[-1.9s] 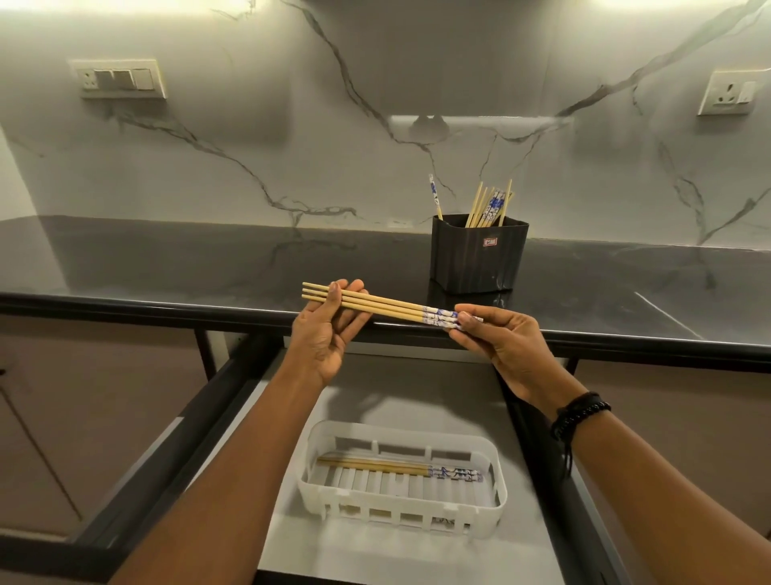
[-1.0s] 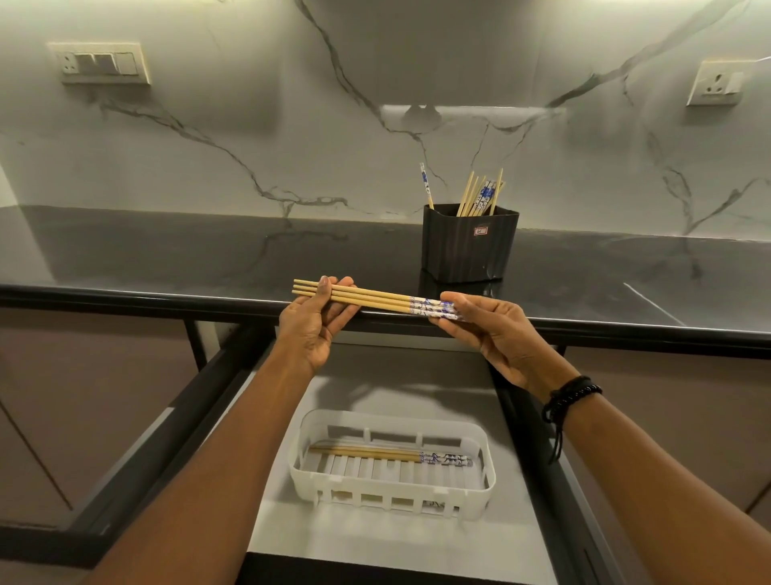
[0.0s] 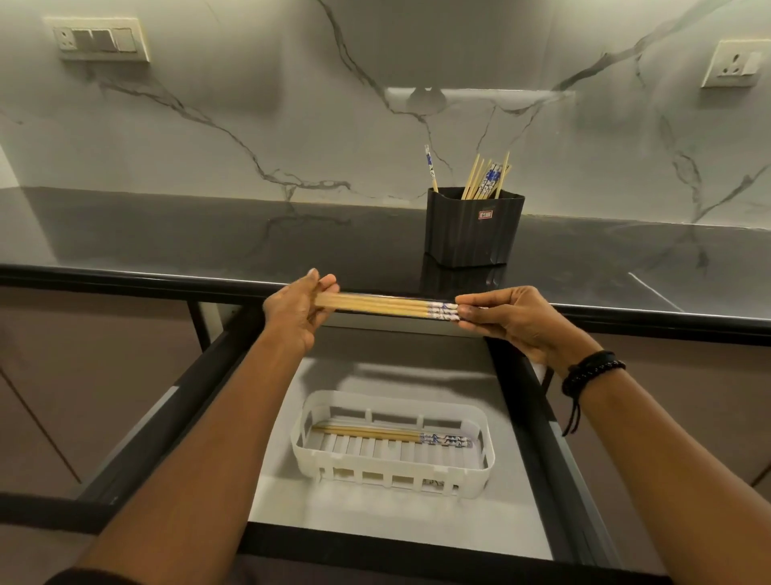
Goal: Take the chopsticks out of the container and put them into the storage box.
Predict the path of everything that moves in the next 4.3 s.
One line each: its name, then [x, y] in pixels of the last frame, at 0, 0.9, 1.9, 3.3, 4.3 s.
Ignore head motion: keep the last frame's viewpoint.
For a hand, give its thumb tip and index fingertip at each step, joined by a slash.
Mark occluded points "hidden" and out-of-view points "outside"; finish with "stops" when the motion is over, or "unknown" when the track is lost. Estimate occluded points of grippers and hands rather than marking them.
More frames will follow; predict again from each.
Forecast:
bunch of wooden chopsticks with blue-white ends: [393, 306] [399, 446] hidden hidden hidden
bunch of wooden chopsticks with blue-white ends: hidden hidden hidden [457, 178] [481, 157]
left hand: [320, 273]/[323, 276] [390, 362]/[388, 361] [380, 285]/[383, 279] [385, 268]/[385, 272] [392, 289]/[394, 294]
right hand: [466, 313]/[456, 306] [443, 401]/[438, 401] [492, 187]/[500, 171] [440, 179]/[454, 178] [472, 150]/[472, 144]

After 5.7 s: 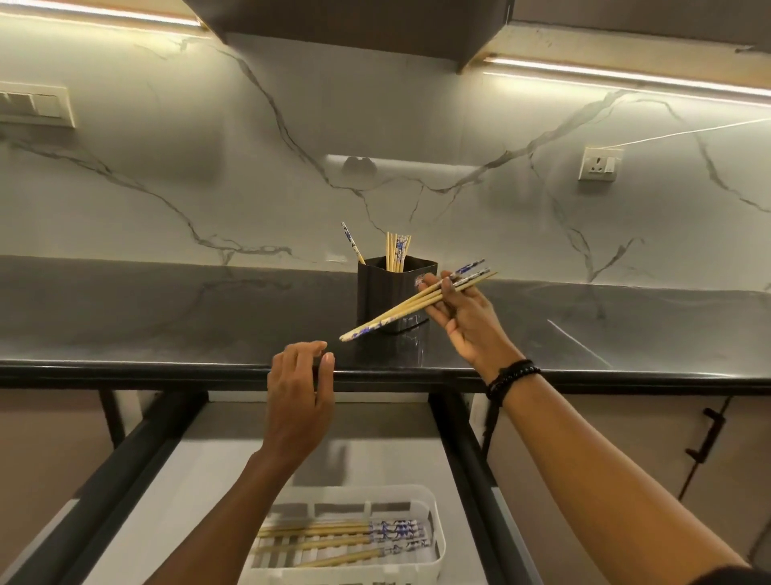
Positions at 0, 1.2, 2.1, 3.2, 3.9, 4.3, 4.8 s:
bunch of wooden chopsticks with blue-white ends: [417, 302] [340, 358] [312, 373] [378, 400] [355, 369] [328, 361] [318, 365]
left hand: [325, 356]/[327, 351] [306, 368]/[318, 374] [306, 362]/[323, 359] [377, 404]/[388, 414] [343, 365]/[361, 364] [312, 358]/[327, 356] [316, 357]/[326, 352]
right hand: [444, 283]/[438, 277] [418, 343]/[402, 337] [342, 396]/[339, 382] [395, 356]/[388, 357] [395, 352]/[380, 349] [432, 329]/[387, 332] [405, 342]/[372, 345]

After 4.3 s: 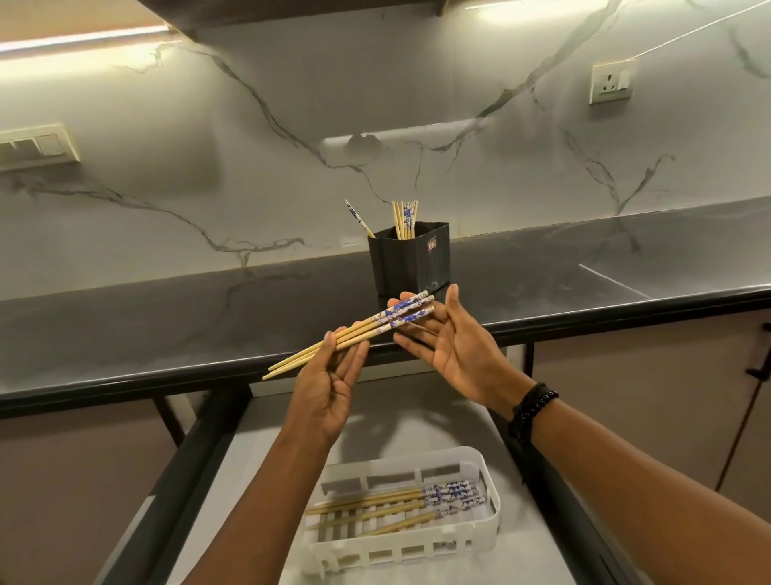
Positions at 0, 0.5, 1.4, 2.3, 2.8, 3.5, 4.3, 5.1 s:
bunch of wooden chopsticks with blue-white ends: [352, 337] [343, 341] [339, 341] [335, 345] [345, 345] [349, 348] [373, 346] [379, 477]
left hand: [336, 336]/[350, 333] [340, 334]/[349, 328] [337, 333]/[346, 327] [336, 336]/[342, 329] [325, 335]/[333, 331] [326, 336]/[334, 333] [294, 344]/[297, 343] [363, 448]/[368, 447]
right hand: [450, 288]/[405, 299] [424, 305]/[392, 313] [425, 314]/[410, 307] [416, 337]/[405, 321] [421, 339]/[414, 327] [416, 345]/[407, 331] [439, 338]/[430, 332] [423, 431]/[416, 431]

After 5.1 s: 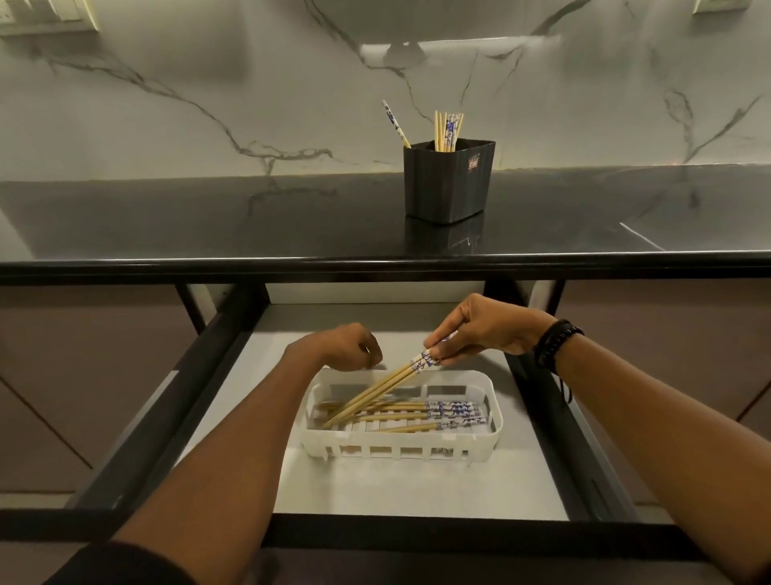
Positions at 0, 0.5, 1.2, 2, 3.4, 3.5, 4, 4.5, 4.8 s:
bunch of wooden chopsticks with blue-white ends: [388, 384] [410, 412] [406, 416] [399, 419] hidden hidden hidden hidden hidden
bunch of wooden chopsticks with blue-white ends: hidden hidden hidden hidden [445, 132] [446, 135] [451, 119] [470, 75] [481, 63]
left hand: [373, 359]/[379, 360] [389, 371]/[392, 370] [388, 374]/[391, 373] [384, 275]/[382, 278] [381, 237]/[383, 236] [381, 237]/[382, 238] [380, 237]/[382, 240] [383, 246]/[384, 247] [383, 253]/[385, 254]
right hand: [437, 349]/[429, 349] [454, 397]/[438, 388] [452, 396]/[440, 397] [439, 283]/[448, 291] [433, 150]/[444, 138] [436, 151]/[449, 134] [443, 116]/[445, 113] [466, 53]/[469, 44] [483, 38]/[485, 27]

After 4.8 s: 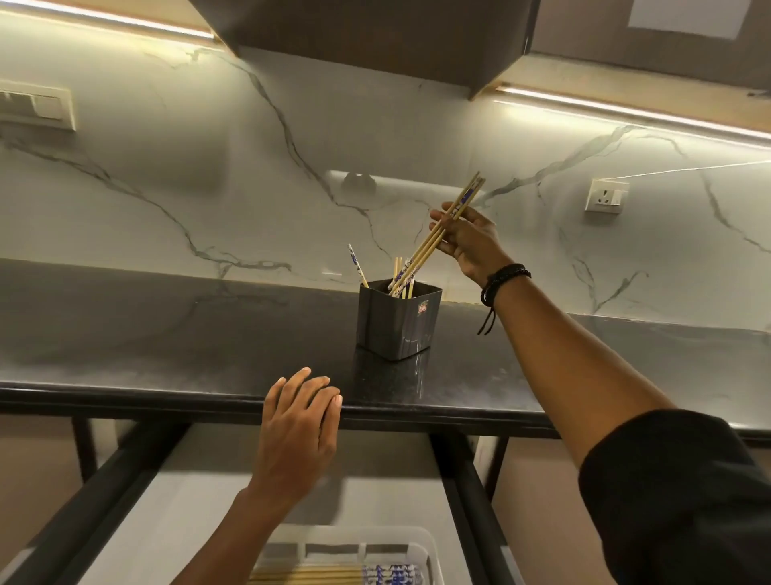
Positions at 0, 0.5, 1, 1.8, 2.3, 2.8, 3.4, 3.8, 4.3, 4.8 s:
bunch of wooden chopsticks with blue-white ends: [436, 235] [438, 251] [414, 319] [439, 408] [388, 450] [374, 465] [367, 454] [350, 423] [333, 421] [327, 438]
left hand: [332, 402]/[334, 398] [329, 405]/[333, 400] [317, 387]/[318, 375] [297, 376]/[303, 380] [325, 390]/[329, 388] [332, 394]/[336, 393] [312, 395]/[312, 394] [283, 378]/[292, 376] [261, 376]/[266, 374] [273, 376]/[277, 375]
right hand: [439, 219]/[440, 210] [453, 238]/[454, 226] [439, 298]/[434, 287] [442, 373]/[448, 358] [381, 421]/[371, 406] [372, 420]/[364, 411] [413, 389]/[412, 383] [387, 410]/[382, 402] [377, 427]/[372, 422] [357, 453]/[349, 439]

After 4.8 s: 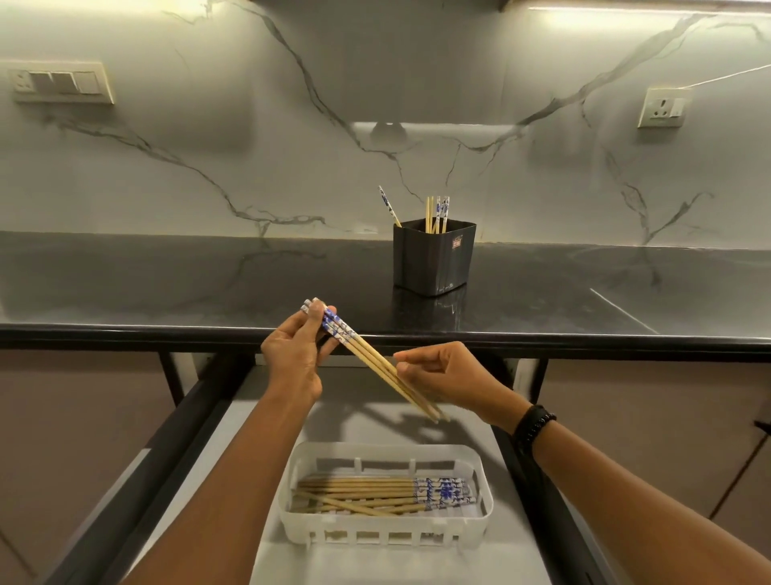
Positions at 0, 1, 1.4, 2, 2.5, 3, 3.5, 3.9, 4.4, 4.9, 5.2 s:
bunch of wooden chopsticks with blue-white ends: [373, 358] [435, 339] [445, 328] [394, 323] [383, 320] [372, 321] [369, 322] [360, 325] [371, 319] [397, 324] [403, 319]
left hand: [320, 306]/[324, 305] [415, 370]/[423, 378] [408, 352]/[400, 346] [373, 321]/[384, 319] [359, 316]/[366, 316] [348, 314]/[354, 313] [351, 316]/[360, 314] [348, 315]/[354, 313] [355, 315]/[360, 312] [373, 323]/[383, 323] [358, 318]/[365, 315]
right hand: [401, 369]/[393, 360] [442, 320]/[432, 316] [469, 305]/[466, 298] [446, 309]/[426, 308] [472, 293]/[433, 292] [466, 294]/[434, 292] [462, 297]/[435, 296] [447, 303]/[430, 298] [459, 303]/[448, 299] [448, 306]/[437, 304] [455, 305]/[444, 303]

